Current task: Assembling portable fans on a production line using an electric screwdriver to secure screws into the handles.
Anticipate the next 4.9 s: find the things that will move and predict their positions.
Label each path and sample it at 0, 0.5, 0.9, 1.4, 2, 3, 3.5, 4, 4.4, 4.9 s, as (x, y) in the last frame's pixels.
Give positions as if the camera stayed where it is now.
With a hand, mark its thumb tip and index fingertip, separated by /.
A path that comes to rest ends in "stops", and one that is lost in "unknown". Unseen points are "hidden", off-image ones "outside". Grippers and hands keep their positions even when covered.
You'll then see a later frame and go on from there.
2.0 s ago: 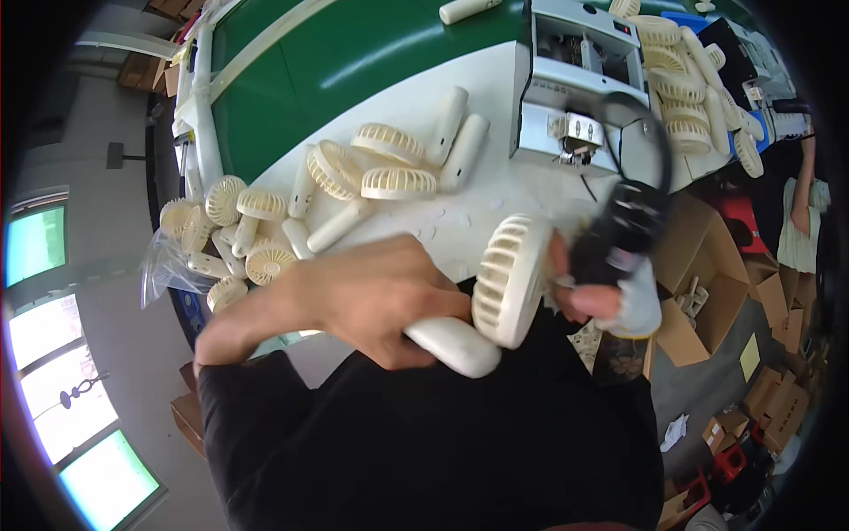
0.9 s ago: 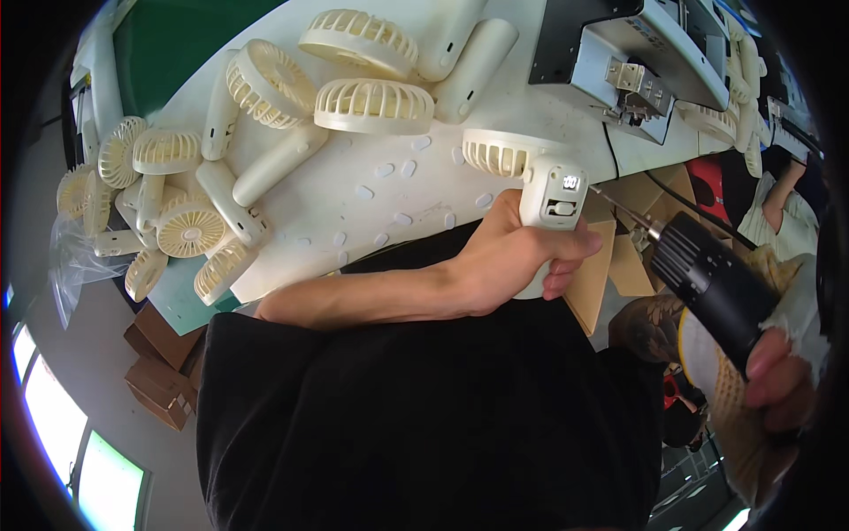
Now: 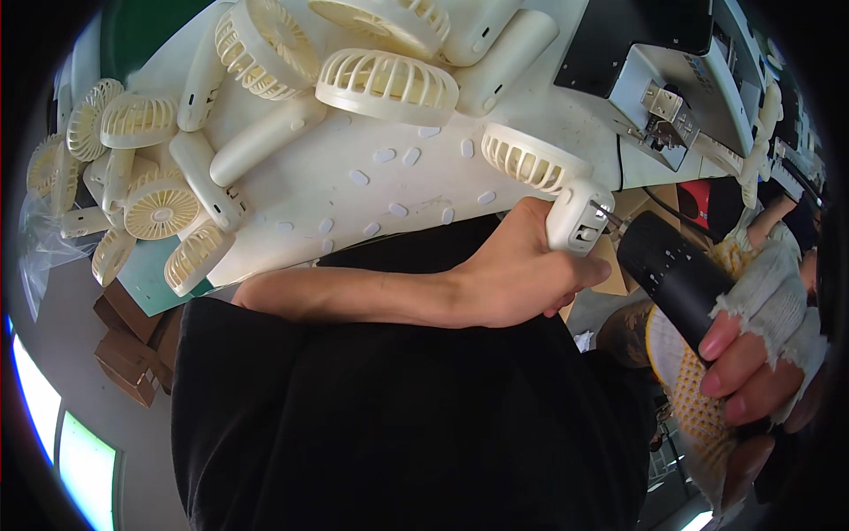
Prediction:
black electric screwdriver: (683, 285) (758, 241) (719, 270) (685, 289) (692, 286) (700, 299) (604, 170) (614, 220) (605, 214) (640, 341)
cream portable fan: (564, 206) (557, 210) (549, 205) (549, 208) (561, 208) (542, 207) hidden hidden hidden hidden
left hand: (598, 271)/(583, 272) (599, 266)/(567, 276) (601, 267)/(569, 274) (599, 270)/(572, 273) (602, 272)/(577, 279) (562, 303)/(558, 293) outside unknown
right hand: (737, 482)/(772, 415) (796, 347)/(812, 305) (799, 345)/(813, 327) (739, 478)/(759, 429) (744, 478)/(752, 425) (692, 294)/(700, 282) (562, 179)/(597, 147) (572, 209)/(600, 192) (569, 200)/(602, 192) (569, 365)/(614, 275)

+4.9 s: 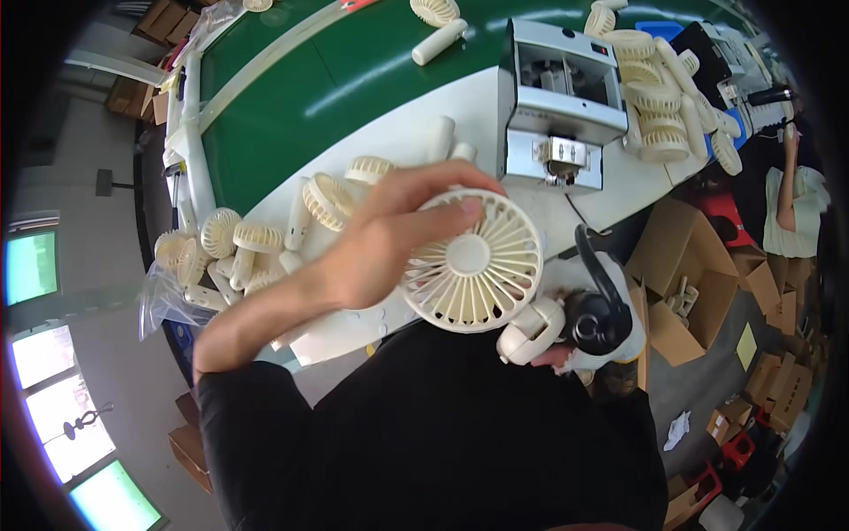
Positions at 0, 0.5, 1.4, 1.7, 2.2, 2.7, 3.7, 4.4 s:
black electric screwdriver: (594, 323) (631, 243) (636, 278) (589, 269) (597, 270) (598, 175) (604, 267) (678, 271)
cream portable fan: (488, 276) (473, 282) (530, 268) (532, 269) (536, 267) (516, 270) (526, 268) (498, 267)
left hand: (461, 174)/(491, 180) (496, 252)/(530, 275) (564, 291)/(542, 304) (563, 291)/(549, 299) (564, 291)/(556, 294) (553, 286)/(533, 296) (558, 293)/(535, 302) (516, 341)/(529, 321)
right hand: (537, 361)/(537, 278) (599, 255)/(598, 216) (740, 370)/(748, 305) (685, 381)/(715, 282) (700, 365)/(714, 289) (662, 158)/(641, 122) (700, 334)/(718, 264) (660, 264)/(662, 259)

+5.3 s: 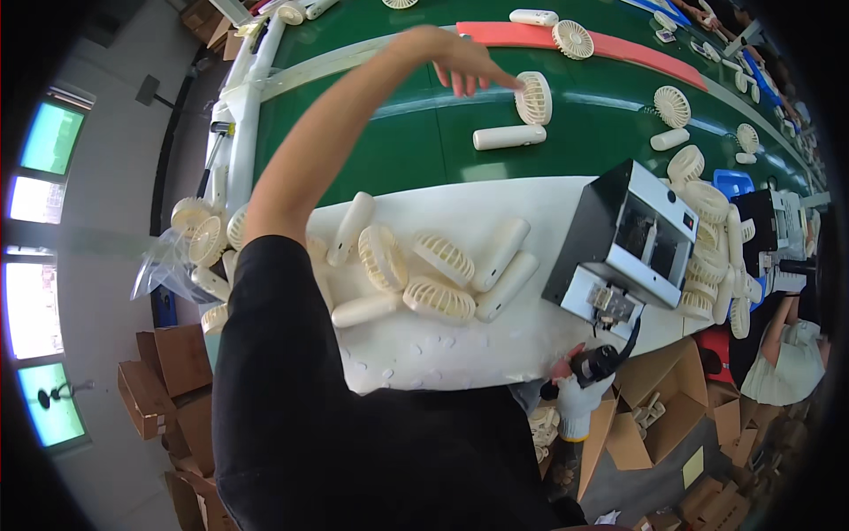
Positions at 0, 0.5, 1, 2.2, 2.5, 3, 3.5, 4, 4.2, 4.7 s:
black electric screwdriver: (590, 366) (593, 404) (608, 388) (646, 360) (621, 428) (589, 420) (594, 416) (648, 359) (641, 410) (601, 418)
cream portable fan: hidden hidden outside (525, 383) (534, 380) (537, 382) (540, 379) (527, 383) stops
left hand: (521, 96)/(477, 88) outside outside (558, 418)/(539, 410) (556, 426)/(546, 413) (556, 424)/(550, 414) (558, 423)/(556, 411) (551, 425)/(541, 412) stops
right hand: (555, 367)/(585, 350) (554, 400)/(573, 391) (573, 391)/(587, 356) (683, 374)/(686, 360) (655, 523)/(673, 488) (626, 527)/(669, 477) (631, 527)/(663, 479) (698, 382)/(693, 355) (704, 474)/(717, 431) (638, 510)/(681, 468)

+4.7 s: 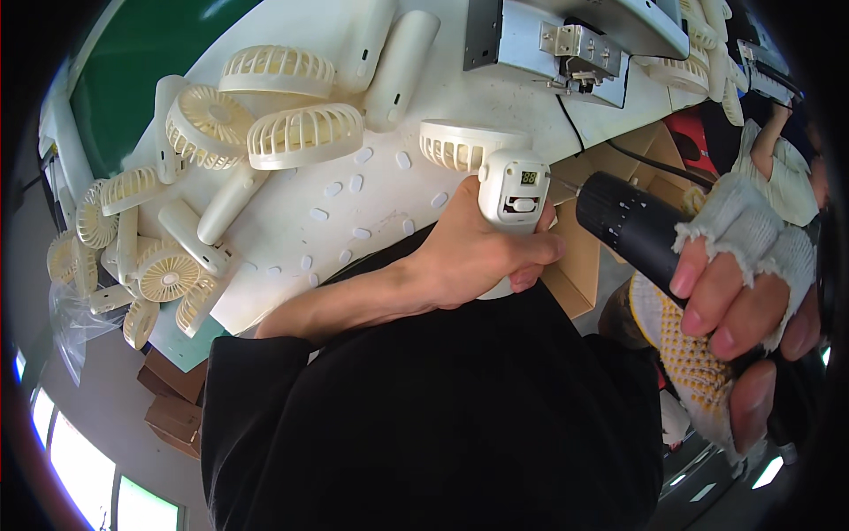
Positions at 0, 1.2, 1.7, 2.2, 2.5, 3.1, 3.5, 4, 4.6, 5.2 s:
black electric screwdriver: (650, 239) (569, 148) (556, 167) (556, 186) (551, 158) (625, 182) (724, 188) (681, 188) (647, 240) (684, 261)
cream portable fan: (501, 192) (474, 86) outside stops
cream portable fan: hidden hidden hidden hidden hidden (554, 360) (473, 243) (498, 186) stops
left hand: (560, 254)/(534, 239) (515, 209)/(527, 148) unknown
right hand: (745, 422)/(791, 340) (520, 155)/(535, 138) (514, 171)/(532, 154) (514, 185)/(532, 160) (521, 172)/(530, 155) (603, 214)/(573, 152) unknown

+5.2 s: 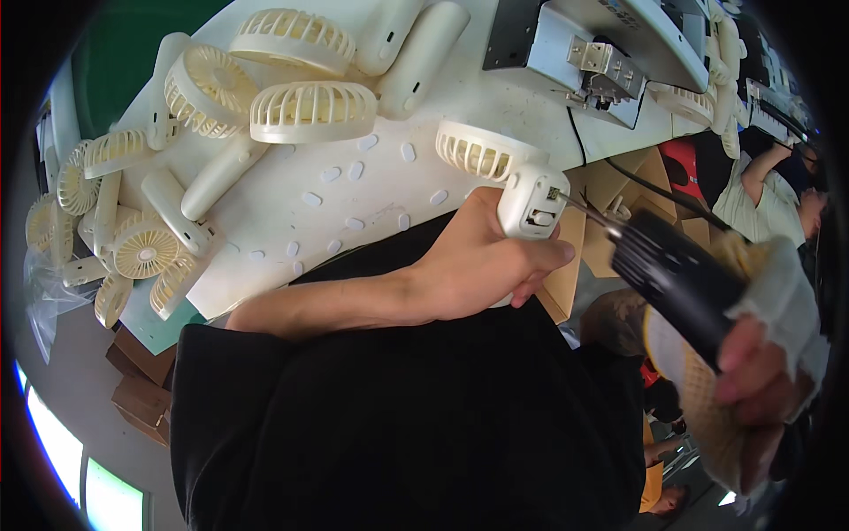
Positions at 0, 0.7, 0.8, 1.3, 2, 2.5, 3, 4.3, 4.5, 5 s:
black electric screwdriver: (687, 285) (691, 286) (676, 278) (658, 259) (679, 334) (557, 163) (556, 174) (606, 203) (641, 221) (718, 250)
cream portable fan: (517, 194) (517, 198) (521, 200) (523, 190) (478, 227) hidden hidden hidden hidden hidden
cream portable fan: (324, 38) (324, 38) (324, 38) (324, 38) (324, 38) (324, 38) (324, 38) hidden (632, 326) (505, 301)
left hand: (563, 252)/(547, 258) (561, 251)/(541, 254) (562, 252)/(541, 255) (564, 255)/(543, 260) (501, 295)/(501, 279) outside unknown
right hand: (757, 458)/(774, 405) (773, 418)/(794, 386) (763, 421)/(785, 385) (752, 430)/(765, 374) (689, 324)/(700, 300) (516, 170)/(535, 156) (517, 186)/(534, 164) (573, 213)/(570, 148) (635, 242)/(569, 159) (730, 236)/(725, 189)

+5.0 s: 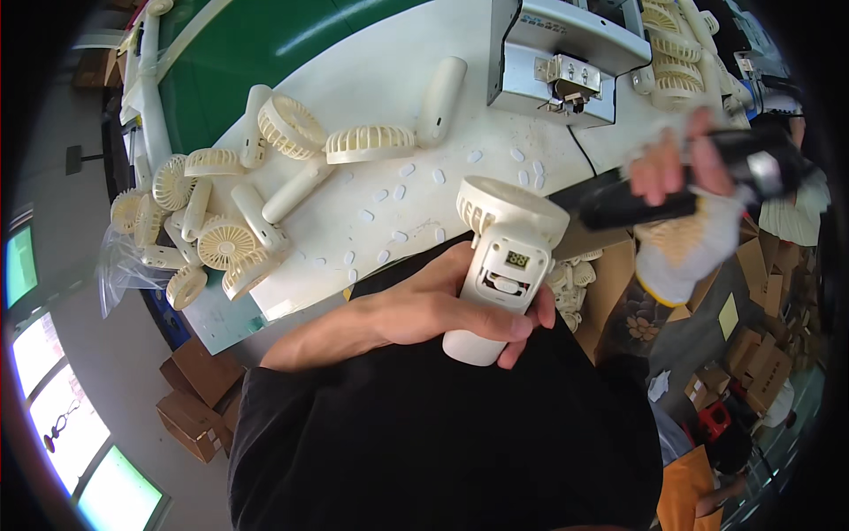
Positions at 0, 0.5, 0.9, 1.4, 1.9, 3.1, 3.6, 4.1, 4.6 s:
black electric screwdriver: (690, 179) (640, 94) (658, 210) (629, 205) (693, 194) (626, 195) (608, 214) (594, 162) (576, 166)
cream portable fan: (501, 265) (513, 201) (527, 195) (534, 197) (518, 200) (519, 196) (510, 202) (486, 166) outside
left hand: (527, 334)/(536, 313) (565, 213)/(556, 236) (575, 226)/(561, 240) (576, 239)/(573, 231) (565, 231)/(552, 245) (566, 225)/(545, 240) (561, 239)/(540, 250) (516, 258)/(539, 216) outside
right hand: (693, 159)/(672, 121) (715, 72)/(705, 54) (805, 333)/(791, 287) (779, 306)/(759, 277) (808, 212)/(785, 193) (778, 224)/(757, 194) (751, 344)/(758, 281) (557, 166)/(568, 147) (544, 180)/(555, 169)

